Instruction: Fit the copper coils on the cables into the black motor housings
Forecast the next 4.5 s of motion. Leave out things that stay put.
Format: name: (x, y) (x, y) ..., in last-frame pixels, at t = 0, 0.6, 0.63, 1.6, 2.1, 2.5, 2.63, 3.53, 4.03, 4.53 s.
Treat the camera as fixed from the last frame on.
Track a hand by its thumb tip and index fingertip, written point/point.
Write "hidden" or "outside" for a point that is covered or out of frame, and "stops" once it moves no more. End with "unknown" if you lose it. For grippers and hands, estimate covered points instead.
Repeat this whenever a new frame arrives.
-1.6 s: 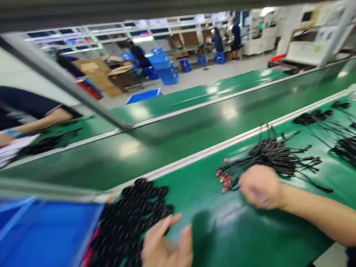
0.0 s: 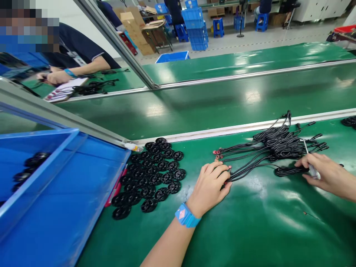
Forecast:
clear-handled screwdriver: (309, 163) (303, 150) (304, 150) (300, 157) (305, 156) (306, 155) (301, 153) (307, 164) (330, 174) (260, 195)
bunch of black cables with coils: (275, 154) (276, 157) (276, 157) (284, 172) (284, 174) (285, 173) (286, 171) (290, 181) (299, 202) (291, 191)
left hand: (229, 181)/(230, 180) (230, 180)/(233, 177) (231, 180)/(233, 176) (231, 185)/(226, 181) (236, 189)/(227, 181) (234, 182)/(228, 180) (234, 183)/(228, 181) (228, 191)/(228, 191) (233, 213)/(240, 203) (237, 211)/(235, 200)
right hand: (301, 174)/(308, 168) (290, 158)/(294, 155) (290, 158)/(295, 155) (290, 182)/(297, 167) (291, 184)/(301, 165) (292, 181)/(299, 165) (288, 175)/(297, 162) (307, 187)/(309, 176) (314, 196)/(331, 192) (246, 209)/(244, 198)

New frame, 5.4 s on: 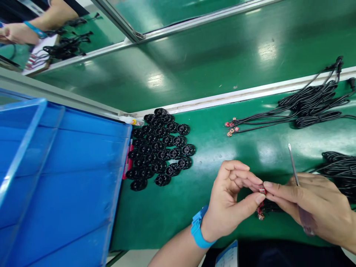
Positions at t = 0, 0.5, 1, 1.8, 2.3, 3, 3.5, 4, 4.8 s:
clear-handled screwdriver: (299, 191) (302, 187) (335, 144) (293, 183) (299, 189) (299, 185) (306, 187) (322, 180) (304, 188)
red copper coil on black cable: (262, 190) (273, 187) (350, 145) (263, 189) (266, 189) (267, 190) (268, 189) (264, 188) (269, 189)
round black motor housing: (185, 163) (185, 163) (187, 161) (250, 164) stops
left hand: (264, 199)/(246, 174) (262, 197)/(244, 169) (191, 163)/(188, 157) (272, 198)/(267, 189) (272, 200)/(268, 190) (272, 200)/(269, 191) (273, 199)/(268, 189) (270, 198)/(261, 188) (274, 201)/(268, 194)
right hand: (274, 196)/(268, 186) (279, 189)/(275, 189) (340, 145)/(339, 159) (274, 198)/(265, 180) (274, 198)/(271, 191) (273, 195)/(272, 187) (277, 193)/(275, 191) (281, 195)/(284, 177) (277, 188)/(272, 185)

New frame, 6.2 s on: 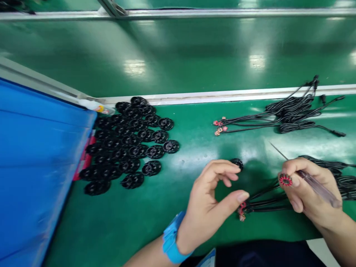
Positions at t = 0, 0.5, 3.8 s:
clear-handled screwdriver: (306, 177) (306, 149) (277, 178)
red copper coil on black cable: (285, 180) (315, 148) (245, 176)
round black motor housing: (236, 165) (236, 165) (240, 173)
left hand: (247, 193)/(240, 176) (213, 162)/(208, 151) (241, 182)/(237, 174)
right hand: (285, 178)/(280, 177) (308, 149)/(309, 159) (275, 184)/(261, 176)

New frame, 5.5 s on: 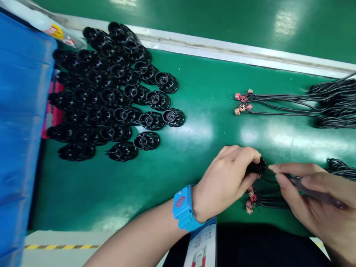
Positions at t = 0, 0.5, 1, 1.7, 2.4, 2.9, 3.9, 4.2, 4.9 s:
clear-handled screwdriver: (306, 188) (318, 195) (331, 202) (320, 208) (319, 216) (330, 216) outside outside (326, 205)
red copper coil on black cable: (260, 168) (266, 139) stops
red copper coil on black cable: hidden (251, 188) (254, 177) (273, 187) (278, 189) (279, 191) outside outside (287, 197)
round black motor housing: (256, 167) (264, 139) stops
round black motor housing: (152, 120) (152, 120) (152, 120) (152, 120) (152, 120) (152, 120) hidden hidden (202, 133)
left hand: (254, 173)/(258, 167) (247, 190)/(253, 181) (251, 179)/(255, 175) (274, 192)/(275, 183) (284, 201)/(279, 192) (282, 200)/(278, 190) (184, 128)/(178, 97) unknown

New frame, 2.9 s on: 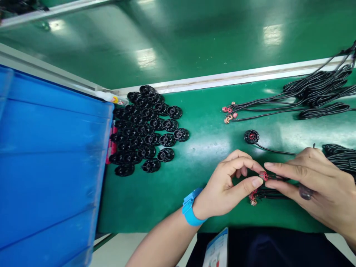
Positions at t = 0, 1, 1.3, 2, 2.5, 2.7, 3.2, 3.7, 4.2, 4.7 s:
clear-handled screwdriver: (306, 189) outside (355, 155) (303, 182) (307, 185) stops
red copper coil on black cable: (264, 177) outside outside (270, 180) (266, 177) stops
round black motor housing: (181, 135) (181, 132) hidden hidden hidden hidden (247, 158) stops
round black motor housing: (168, 140) hidden hidden (197, 140) stops
left hand: (265, 183)/(264, 177) (186, 140)/(179, 120) unknown
right hand: (269, 180)/(267, 167) (351, 136)/(345, 152) outside (274, 183)/(269, 172) (272, 178)/(272, 178) (272, 179)/(273, 177) (275, 177)/(273, 179) (276, 178)/(274, 178) (275, 180)/(273, 180) (274, 180)/(271, 176)

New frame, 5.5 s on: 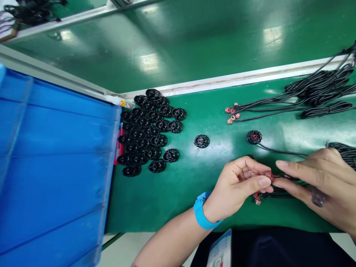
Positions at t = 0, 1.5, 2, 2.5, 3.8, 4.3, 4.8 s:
clear-handled screwdriver: (319, 194) (319, 148) (304, 186) (329, 204) (283, 185) (320, 205) (310, 172)
red copper coil on black cable: (270, 177) outside (270, 171) (290, 180) (265, 167) (267, 166) (263, 166)
round black motor housing: (250, 157) (250, 157) (250, 162) (248, 165) (265, 166) (265, 167) (262, 167)
left hand: (275, 181)/(267, 176) (230, 152)/(227, 143) (248, 173)/(255, 159) (246, 174)/(252, 159) (268, 174)/(261, 163) stops
right hand: (281, 178)/(279, 163) outside (277, 170)/(276, 174) (309, 187)/(293, 182) (274, 172)/(268, 168) (294, 194)/(275, 173) (302, 183)/(323, 180)

